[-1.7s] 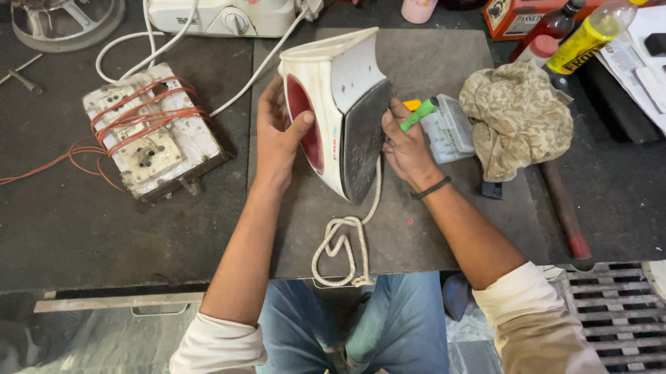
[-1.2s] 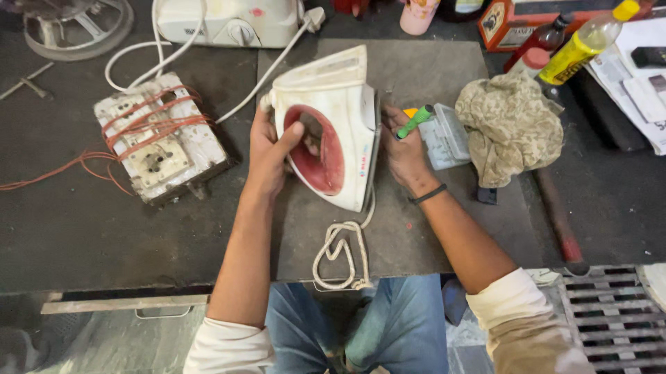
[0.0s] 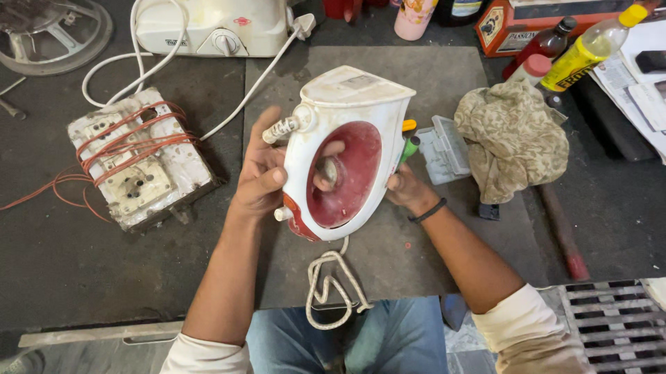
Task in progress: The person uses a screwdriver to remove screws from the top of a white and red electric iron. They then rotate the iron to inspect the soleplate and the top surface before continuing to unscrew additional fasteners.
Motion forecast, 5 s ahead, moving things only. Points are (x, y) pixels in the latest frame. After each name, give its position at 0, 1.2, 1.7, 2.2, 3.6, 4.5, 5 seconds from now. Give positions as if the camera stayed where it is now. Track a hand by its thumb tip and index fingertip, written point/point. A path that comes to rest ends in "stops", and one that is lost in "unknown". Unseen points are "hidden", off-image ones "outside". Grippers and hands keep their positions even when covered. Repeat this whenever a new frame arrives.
white and red electric iron: (343, 151) (344, 142) (343, 139) (341, 141) (271, 155) (233, 186) (241, 188)
green-handled screwdriver: (408, 150) (409, 124) (405, 126) (406, 128) (394, 147) (405, 140) (407, 133)
left hand: (283, 178)/(278, 102) (278, 170)/(275, 98) (282, 164)/(277, 90) (282, 166)/(277, 92) (284, 126)/(235, 72) (278, 146)/(236, 70) (286, 143)/(242, 76)
right hand: (394, 183)/(362, 143) (390, 174)/(363, 133) (388, 166)/(360, 124) (387, 169)/(359, 125) (384, 156)/(357, 163) (413, 118)/(371, 135) (424, 115)/(381, 131)

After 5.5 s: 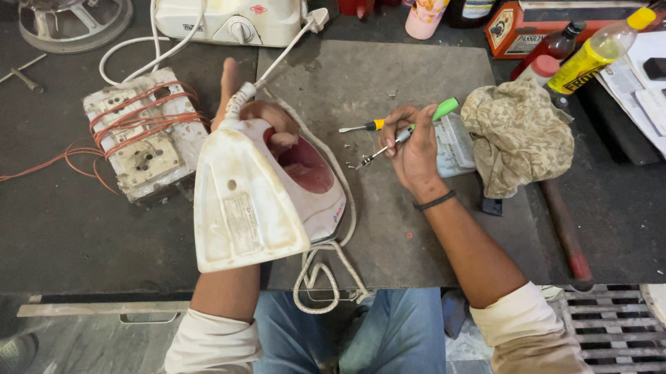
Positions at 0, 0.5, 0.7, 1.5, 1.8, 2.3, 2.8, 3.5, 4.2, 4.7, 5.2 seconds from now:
white and red electric iron: (268, 187) (283, 191) (283, 192) (259, 155) (240, 154) (220, 149) (206, 137) (215, 136) (212, 134) (198, 134) (197, 130)
green-handled screwdriver: (416, 128) (410, 124) (410, 125) (406, 123) (405, 123) (396, 156) (417, 127) (368, 149) (361, 160) (369, 149) (366, 148)
left hand: (271, 156)/(233, 101) (282, 126)/(253, 87) (279, 127)/(254, 94) (254, 105)/(244, 94) (239, 106)/(236, 101) (227, 104)/(238, 108) (216, 86)/(220, 55) (239, 79)/(246, 51) (233, 77)/(248, 49) (218, 75)/(246, 49) (219, 74)/(246, 50)
right hand: (435, 106)/(392, 123) (431, 102)/(392, 115) (432, 103)/(391, 117) (423, 105)/(387, 118) (422, 106)/(386, 118) (361, 162)/(365, 146) (392, 109)/(378, 118) (364, 157)/(366, 146) (352, 167)/(350, 155) (359, 165)/(364, 143) (356, 156)/(359, 144)

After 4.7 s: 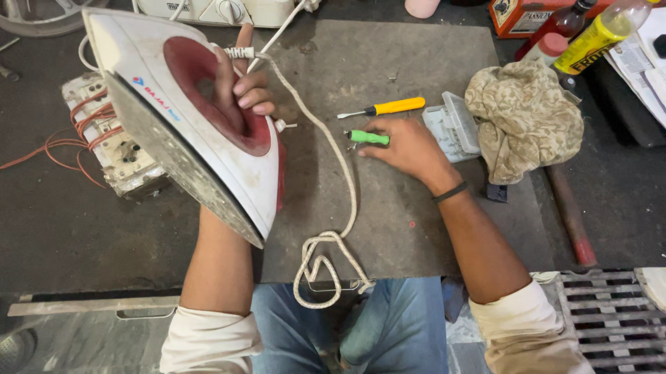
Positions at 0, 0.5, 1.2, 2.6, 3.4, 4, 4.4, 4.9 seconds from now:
white and red electric iron: (189, 119) (189, 116) (200, 119) (221, 123) (226, 123) (243, 130) (253, 133) (237, 145)
green-handled screwdriver: (371, 137) (368, 136) (364, 142) (365, 133) (374, 117) (380, 73) (348, 129) (386, 125)
yellow-handled screwdriver: (383, 108) (383, 108) (383, 108) (395, 95) (371, 100) (384, 103) (388, 110) (388, 110)
left hand: (211, 55)/(241, 26) (211, 53)/(240, 27) (229, 60)/(261, 37) (265, 64)/(278, 41) (260, 69)/(277, 45) (256, 77)/(272, 49) (265, 74)/(271, 48) (268, 93)/(248, 51)
right hand: (361, 154)/(366, 131) (358, 144)/(361, 132) (361, 148)/(357, 135) (382, 135)/(361, 113) (382, 119)/(375, 103) (398, 81)/(395, 80) (369, 136)/(364, 122) (374, 128)/(381, 120)

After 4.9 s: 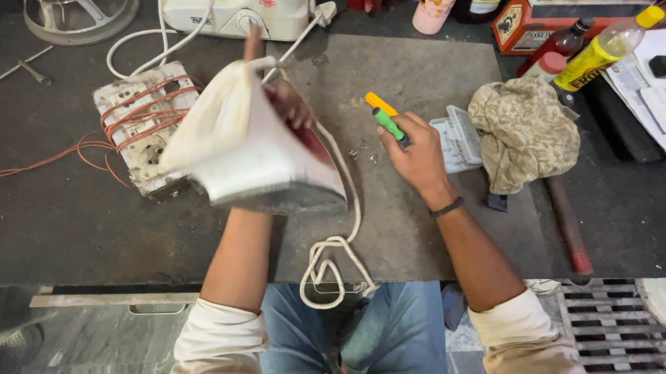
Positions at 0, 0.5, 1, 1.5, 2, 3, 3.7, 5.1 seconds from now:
white and red electric iron: (258, 143) (307, 186) (348, 172) (341, 163) (350, 165) (341, 156) stops
green-handled screwdriver: (392, 128) (417, 126) (456, 131) (441, 136) (429, 126) (404, 246) (404, 238) (392, 171)
left hand: (288, 97)/(269, 60) (309, 125)/(279, 87) (341, 120)/(352, 103) (332, 115)/(347, 90) (344, 124)/(376, 92) (337, 181)/(341, 152) (324, 148)/(326, 129) (321, 132)/(316, 123)
right hand: (381, 130)/(388, 123) (402, 119)/(398, 121) (447, 124)/(423, 115) (432, 132)/(416, 122) (411, 121)/(417, 112) (391, 235)/(400, 232) (392, 232)/(403, 226) (360, 190)/(362, 154)

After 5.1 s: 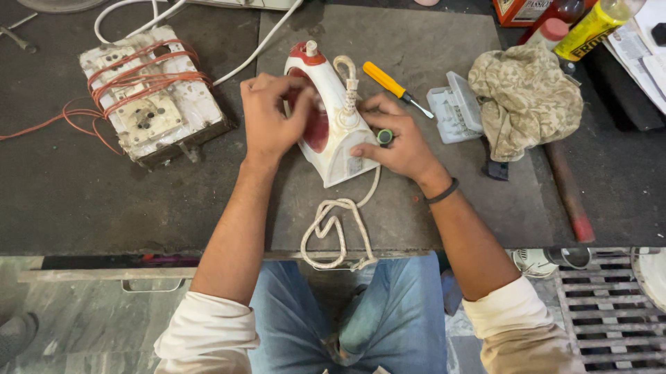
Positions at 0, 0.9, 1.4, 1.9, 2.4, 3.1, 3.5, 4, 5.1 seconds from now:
white and red electric iron: (331, 116) (370, 75) (372, 81) (373, 87) (368, 79) (364, 84) (362, 85) (344, 98) (320, 113)
green-handled screwdriver: (384, 137) (446, 83) (447, 83) (458, 89) (460, 87) (467, 97) (467, 99) (457, 110) (429, 128)
left hand: (310, 96)/(305, 87) (330, 113)/(323, 61) (320, 105)/(297, 49) (299, 86)/(280, 57) (282, 69)/(274, 49) (275, 74)/(259, 33) (272, 73)/(249, 29) (270, 90)/(234, 26) (253, 79)/(225, 38)
right hand: (351, 157)/(353, 121) (430, 78)/(403, 63) (435, 77)/(406, 59) (448, 77)/(418, 55) (440, 78)/(418, 61) (468, 79)/(422, 71) (468, 82)/(420, 74) (452, 98)/(405, 85) (415, 135)/(378, 118)

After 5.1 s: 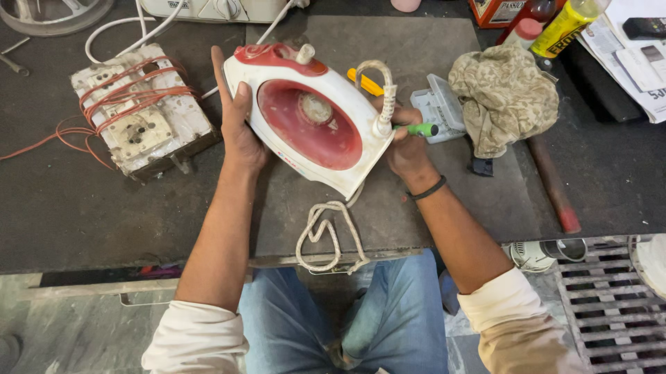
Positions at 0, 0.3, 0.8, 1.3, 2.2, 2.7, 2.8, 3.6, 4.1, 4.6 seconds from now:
white and red electric iron: (310, 119) (305, 122) (295, 129) (297, 130) (346, 111) (337, 111) (338, 110) (357, 101) (359, 101) (349, 97)
green-handled screwdriver: (416, 130) (410, 132) (400, 150) (401, 154) (450, 103) (443, 105) (442, 104) (452, 104) (450, 99) (436, 95)
left hand: (243, 89)/(217, 52) (242, 88)/(228, 54) (213, 93)/(225, 48) (216, 90)/(220, 46) (281, 126)/(261, 54) (285, 118)/(248, 46) (285, 117)/(249, 50) (314, 114)/(274, 56) (315, 107)/(321, 92) (302, 94)/(307, 77)
right hand: (403, 137)/(368, 122) (394, 146)/(367, 131) (382, 184)/(356, 149) (385, 177)/(352, 133) (424, 90)/(396, 94) (418, 91)/(387, 96) (417, 90)/(388, 94) (427, 89)/(399, 100) (440, 82)/(396, 96) (460, 87)/(390, 65)

